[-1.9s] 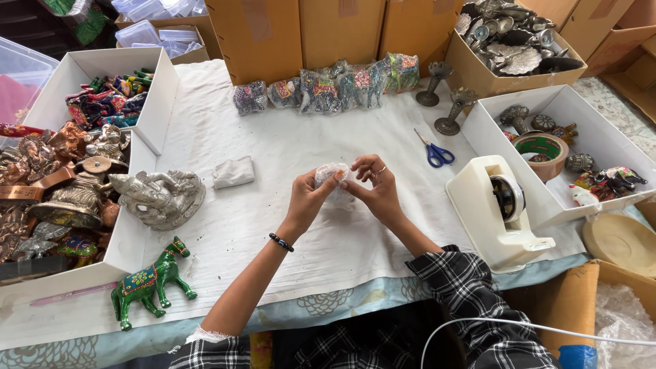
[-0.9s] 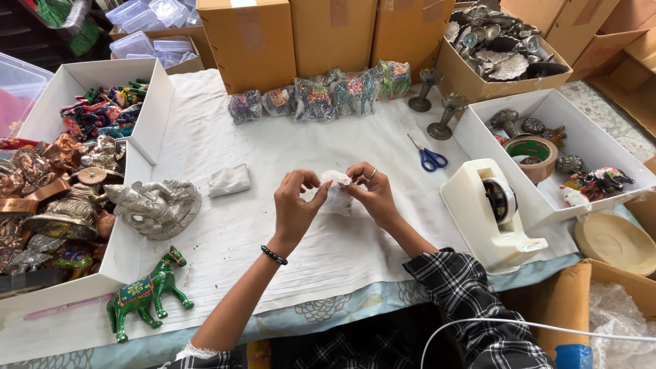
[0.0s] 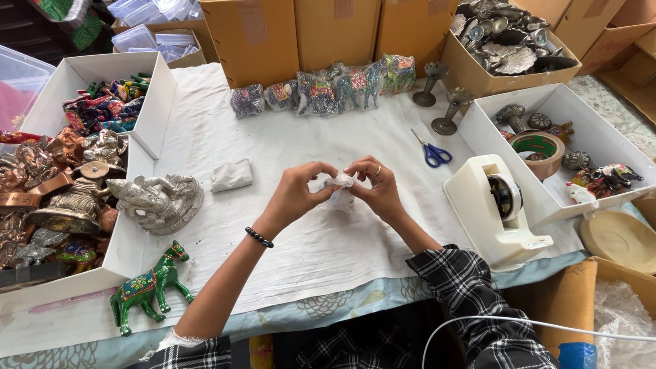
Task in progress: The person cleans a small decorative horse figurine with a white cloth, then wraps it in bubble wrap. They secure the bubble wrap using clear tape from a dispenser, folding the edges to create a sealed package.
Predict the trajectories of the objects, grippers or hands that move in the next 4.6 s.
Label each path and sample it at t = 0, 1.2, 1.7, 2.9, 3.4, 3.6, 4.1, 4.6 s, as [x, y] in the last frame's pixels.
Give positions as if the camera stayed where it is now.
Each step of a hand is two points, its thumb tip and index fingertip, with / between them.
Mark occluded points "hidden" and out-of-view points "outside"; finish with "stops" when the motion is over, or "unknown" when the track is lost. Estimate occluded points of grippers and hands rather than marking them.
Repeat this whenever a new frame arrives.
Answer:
strip of clear tape: hidden hidden hidden [539, 243] [544, 266] [534, 258] [343, 178] [343, 178]
right hand: [345, 184]/[348, 175] [377, 203]/[367, 202] [560, 224]/[552, 211] [548, 254]/[576, 249] [555, 277]/[573, 283] [546, 283]/[558, 251] [382, 178]/[348, 157] [382, 172]/[349, 157]

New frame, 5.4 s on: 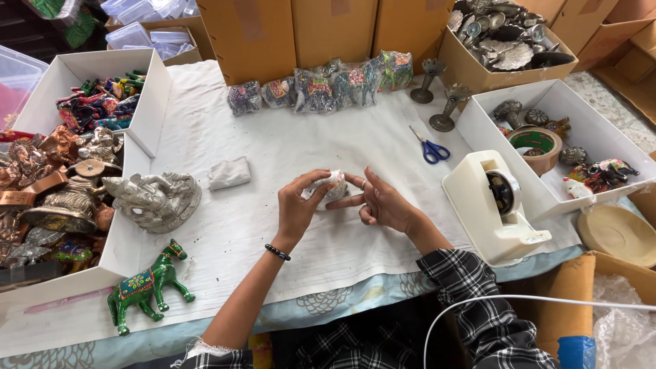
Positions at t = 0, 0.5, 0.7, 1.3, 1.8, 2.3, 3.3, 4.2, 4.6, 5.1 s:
small painted animal figurine in clear wrap: [330, 189] [329, 185] [326, 185] [332, 189] [341, 179] [342, 190] [335, 194] [339, 190] [327, 173] [309, 167]
left hand: [330, 186]/[328, 172] [324, 193]/[330, 170] [327, 200]/[325, 166] [325, 198]/[335, 185] [332, 203]/[335, 180] [329, 193]/[330, 177] [311, 183]/[314, 176] [325, 193]/[325, 183] [314, 166]/[313, 157] [282, 154]/[296, 156]
right hand: [368, 165]/[337, 177] [371, 164]/[342, 171] [371, 164]/[343, 170] [366, 171]/[347, 171] [359, 184]/[353, 164] [361, 188]/[352, 165] [357, 191]/[351, 178] [362, 186]/[358, 180] [354, 182]/[348, 172] [326, 145]/[317, 138]

